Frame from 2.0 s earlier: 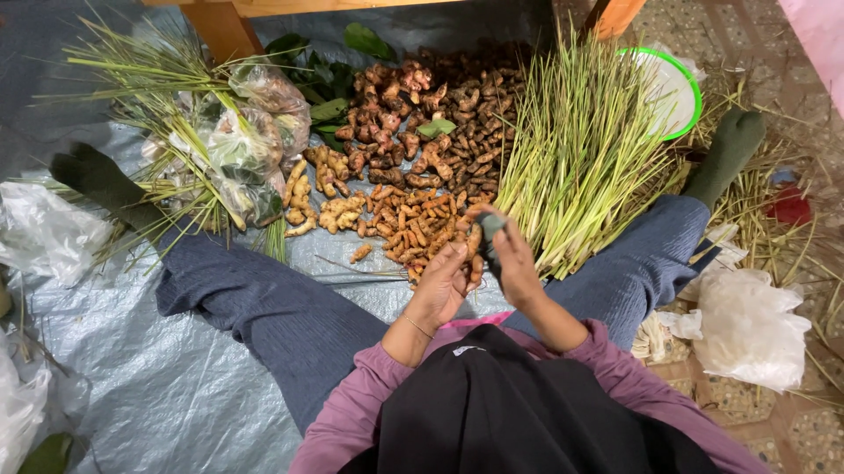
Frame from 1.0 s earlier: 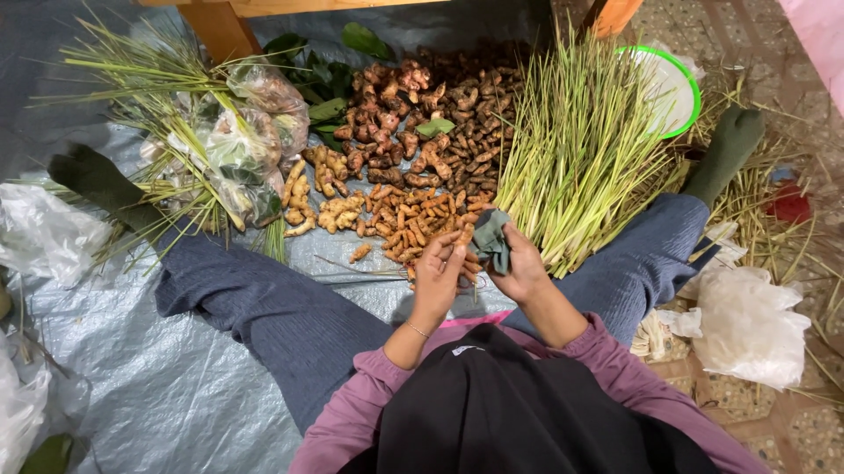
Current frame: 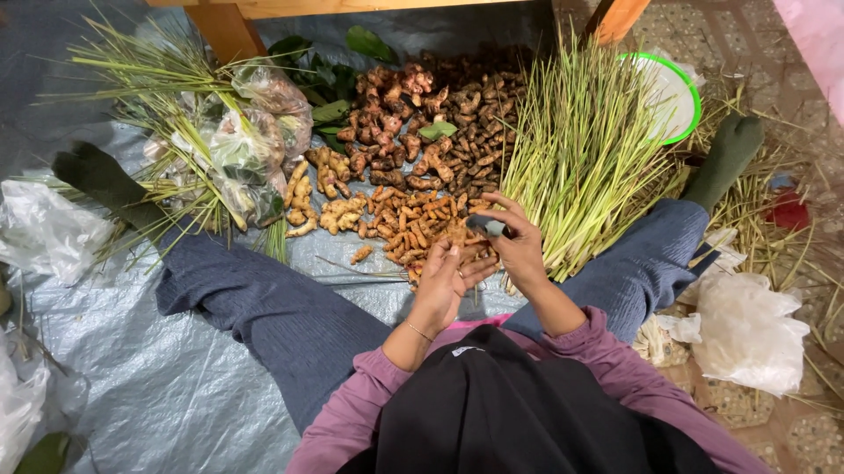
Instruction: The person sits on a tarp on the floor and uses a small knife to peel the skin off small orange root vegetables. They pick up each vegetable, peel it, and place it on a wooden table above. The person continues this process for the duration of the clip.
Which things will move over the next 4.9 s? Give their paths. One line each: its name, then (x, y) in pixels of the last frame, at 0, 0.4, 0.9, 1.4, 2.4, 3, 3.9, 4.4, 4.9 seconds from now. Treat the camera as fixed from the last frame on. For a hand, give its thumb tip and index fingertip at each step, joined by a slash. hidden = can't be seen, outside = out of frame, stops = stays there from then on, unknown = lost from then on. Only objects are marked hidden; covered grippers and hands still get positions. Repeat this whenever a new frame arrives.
dark grey-green cloth: (489, 226) (470, 237) (476, 245) (485, 243) (485, 216) (473, 237) (466, 253) (467, 252) (478, 245)
left hand: (455, 248)/(460, 240) (440, 239)/(444, 233) (447, 248)/(452, 236) (449, 246)/(457, 238) (458, 243)/(461, 230) (452, 240)/(447, 216) (449, 238)/(450, 213) (451, 238)/(452, 217) (459, 243)/(460, 225)
right hand: (473, 228)/(477, 211) (464, 250)/(460, 239) (467, 256)/(467, 218) (475, 259)/(480, 239) (484, 218)/(494, 209) (467, 253)/(469, 243) (464, 259)/(458, 241) (465, 260)/(461, 244) (473, 246)/(467, 231)

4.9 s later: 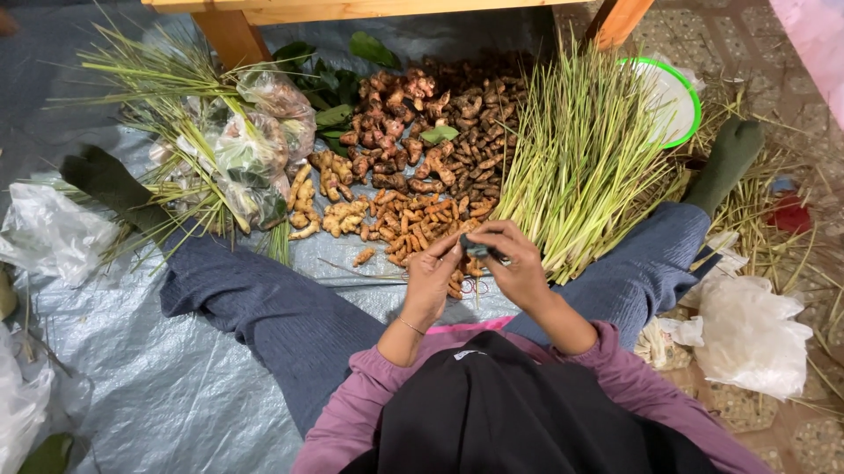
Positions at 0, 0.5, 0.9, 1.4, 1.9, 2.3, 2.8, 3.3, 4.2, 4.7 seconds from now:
dark grey-green cloth: (479, 249) (488, 240) (480, 251) (464, 250) (469, 246) (478, 235) (480, 215) (466, 230) stops
small orange turmeric root: (466, 230) (463, 241) (462, 258) (463, 258) (465, 259) (466, 259) (453, 222) (442, 26) hidden hidden
left hand: (460, 247)/(461, 229) (461, 252)/(458, 231) (456, 253)/(456, 232) (469, 268)/(471, 248) (460, 250)/(451, 239) (465, 256)/(473, 251) (453, 226)/(445, 222) (441, 37)/(446, 25) outside (420, 261)/(419, 244)
right hand: (474, 250)/(468, 235) (475, 245)/(476, 228) (466, 258)/(468, 239) (461, 252)/(452, 237) (461, 246)/(454, 233) (472, 232)/(467, 227) (477, 216)/(478, 220) (467, 239)/(462, 215) (465, 233)/(459, 215) (461, 234)/(456, 211)

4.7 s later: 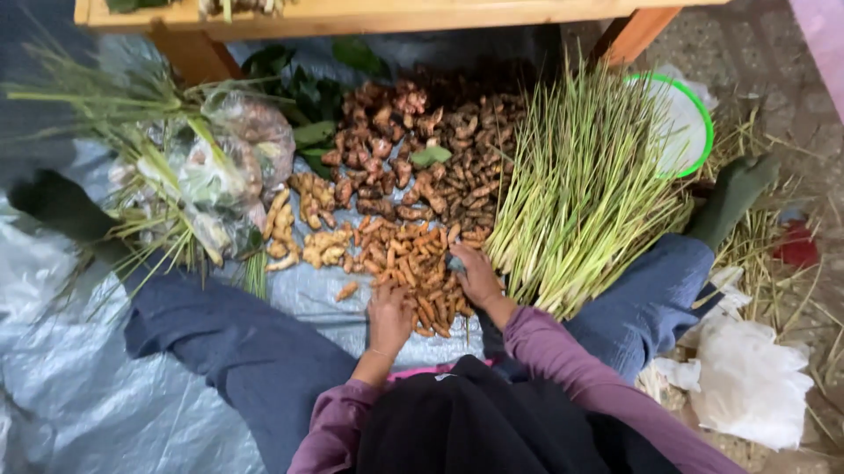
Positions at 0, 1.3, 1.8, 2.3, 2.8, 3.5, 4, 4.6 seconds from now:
dark grey-green cloth: (456, 263) (492, 275) (494, 285) (483, 287) (478, 303) (492, 293) (482, 300) (468, 307)
left hand: (409, 306)/(408, 288) (428, 302)/(422, 285) (444, 291)/(445, 278) (452, 299)/(451, 279) (451, 306)/(450, 284) (416, 283)/(420, 268) (416, 285)/(421, 266) (440, 285)/(457, 289)
right hand: (454, 271)/(449, 247) (491, 274)/(499, 266) (495, 285)/(500, 279) (472, 289)/(475, 282) (467, 308)/(470, 291) (490, 296)/(495, 289) (476, 307)/(481, 288) (458, 311)/(460, 296)

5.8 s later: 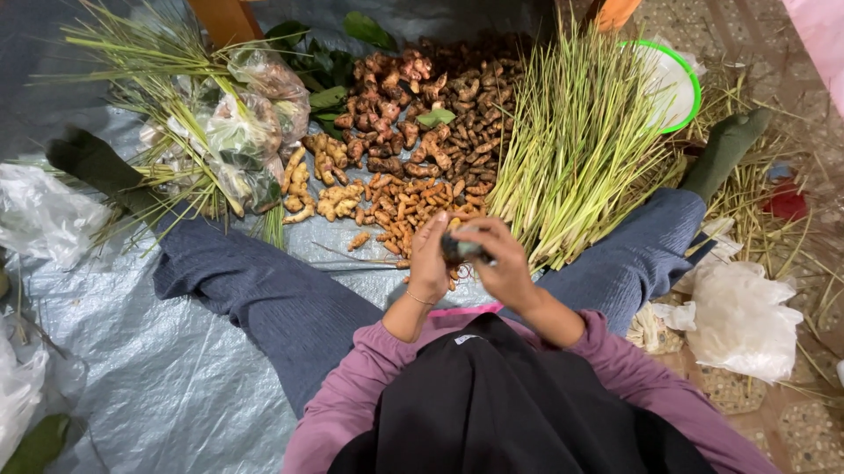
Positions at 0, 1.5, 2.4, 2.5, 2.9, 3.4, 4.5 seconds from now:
dark grey-green cloth: (462, 249) (458, 264) (461, 256) (456, 272) (467, 251) (465, 251) (473, 244)
left hand: (443, 214)/(463, 212) (430, 219)/(452, 217) (439, 220)/(457, 215) (440, 221)/(461, 223) (444, 222)/(460, 223) (441, 215)/(466, 234) (455, 241)/(457, 210)
right hand: (461, 249)/(451, 232) (454, 270)/(442, 255) (457, 263)/(449, 245) (451, 278)/(441, 263) (463, 254)/(452, 238) (459, 256)/(449, 239) (464, 249)/(457, 229)

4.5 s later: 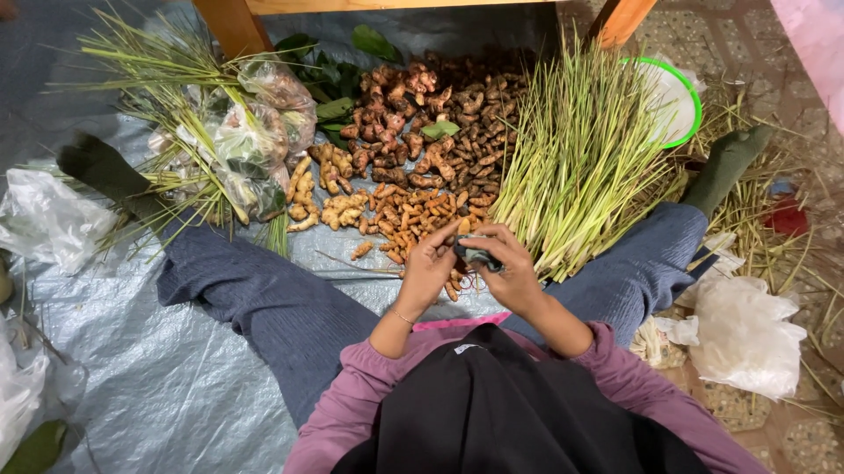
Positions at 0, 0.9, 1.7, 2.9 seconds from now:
right hand: (468, 258)/(462, 238) (468, 244)/(465, 226) (470, 238)/(469, 222) (460, 259)/(454, 242)

